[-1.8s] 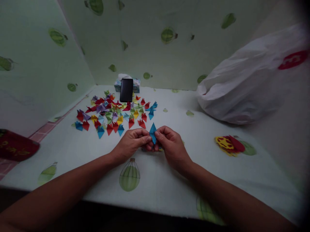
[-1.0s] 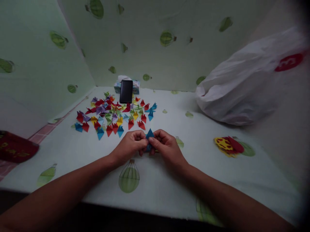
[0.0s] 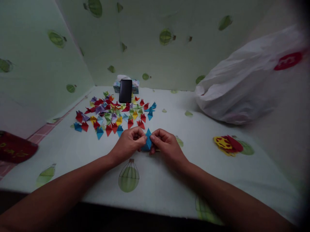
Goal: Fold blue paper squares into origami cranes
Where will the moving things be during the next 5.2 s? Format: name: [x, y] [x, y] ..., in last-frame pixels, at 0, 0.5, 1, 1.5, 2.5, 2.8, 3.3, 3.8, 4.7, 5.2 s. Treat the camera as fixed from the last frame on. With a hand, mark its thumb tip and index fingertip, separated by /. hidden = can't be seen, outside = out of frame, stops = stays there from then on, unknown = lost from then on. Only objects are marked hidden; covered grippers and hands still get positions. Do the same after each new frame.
left hand: [149, 138]/[144, 141] [152, 138]/[146, 140] [151, 144]/[147, 145] [152, 144]/[148, 145] [147, 131]/[143, 127] [151, 133]/[147, 135] [151, 136]/[147, 139] [150, 137]/[149, 138] [153, 141]/[150, 141] [153, 141]/[149, 142]

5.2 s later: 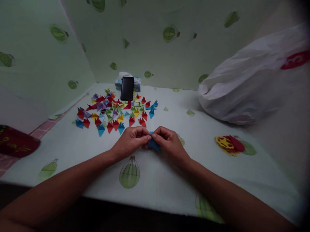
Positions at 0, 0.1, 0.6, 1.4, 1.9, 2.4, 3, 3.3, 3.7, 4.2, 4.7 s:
left hand: [154, 139]/[151, 140] [154, 139]/[151, 139] [152, 137]/[151, 139] [149, 128]/[149, 135] [152, 132]/[150, 136] [149, 130]/[145, 133] [150, 131]/[147, 129] [146, 130]/[145, 136] [146, 132]/[146, 135] [151, 134]/[147, 127] [149, 132]/[147, 126]
right hand: [151, 134]/[155, 141] [151, 135]/[155, 141] [152, 135]/[155, 141] [150, 135]/[154, 140] [150, 135]/[154, 140] [150, 133]/[153, 139] [154, 135]/[156, 136] [159, 131]/[159, 131] [154, 131]/[157, 134] [152, 134]/[154, 128] [152, 133]/[154, 131]

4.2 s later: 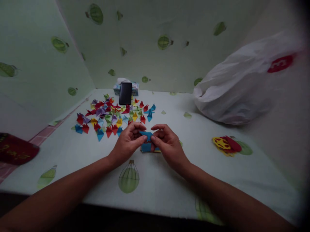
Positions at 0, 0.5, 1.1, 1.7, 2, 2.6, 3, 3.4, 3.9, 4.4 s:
blue origami paper crane: [147, 135] [148, 136] [148, 135] [149, 138] [141, 161] [141, 164] [148, 136] stops
left hand: [148, 137]/[145, 130] [147, 135]/[145, 130] [146, 135]/[145, 129] [147, 133]/[144, 134] [146, 134]/[145, 135] [144, 130]/[142, 130] [151, 139]/[148, 136] [148, 135]/[145, 135] [151, 138]/[148, 135] [149, 135]/[148, 137]
right hand: [150, 137]/[152, 131] [150, 137]/[152, 134] [151, 137]/[152, 133] [149, 137]/[150, 136] [151, 133]/[148, 138] [148, 161]/[149, 162] [149, 138]/[154, 140] [149, 141]/[148, 136] [151, 135]/[151, 138] [152, 134]/[153, 138]

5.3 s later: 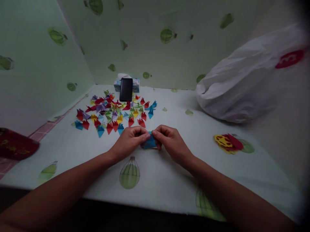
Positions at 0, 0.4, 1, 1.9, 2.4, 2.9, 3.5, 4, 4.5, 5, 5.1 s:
blue origami paper crane: [151, 135] [152, 132] [148, 127] [150, 131] [151, 137] [150, 134] stops
left hand: [153, 135]/[148, 139] [153, 137]/[149, 138] [149, 131]/[143, 132] [151, 133]/[149, 133] [153, 138]/[151, 139] [151, 135]/[148, 137] [147, 131]/[147, 132] [147, 132]/[145, 132] [147, 132]/[147, 132] [151, 133]/[145, 133] [151, 134]/[145, 132]
right hand: [151, 129]/[156, 139] [150, 134]/[156, 139] [155, 133]/[151, 129] [155, 134]/[153, 137] [150, 134]/[152, 134] [150, 137]/[153, 136] [152, 137]/[152, 137] [155, 137]/[151, 139] [155, 135]/[152, 139] [150, 134]/[154, 137] [150, 133]/[153, 136]

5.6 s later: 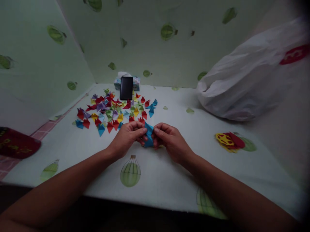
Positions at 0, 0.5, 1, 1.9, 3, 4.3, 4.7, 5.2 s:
right hand: [153, 129]/[154, 133] [151, 132]/[156, 134] [153, 134]/[154, 136] [153, 137]/[150, 137] [154, 133]/[153, 135] stops

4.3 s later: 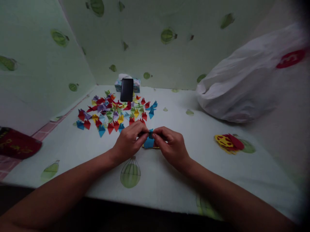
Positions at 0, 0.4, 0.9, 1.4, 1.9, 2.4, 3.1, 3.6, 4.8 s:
left hand: [148, 133]/[148, 135] [148, 133]/[149, 136] [148, 134]/[149, 136] [145, 130]/[145, 130] [147, 132]/[149, 133] [147, 134]/[148, 134] [148, 134]/[150, 136] [148, 134]/[150, 137] [146, 133]/[155, 130]
right hand: [153, 135]/[152, 137] [154, 135]/[153, 139] [155, 136]/[153, 139] [156, 130]/[158, 133] [154, 134]/[152, 137] [154, 134]/[153, 138] [153, 135]/[152, 138] [154, 135]/[152, 138] [156, 129]/[158, 133]

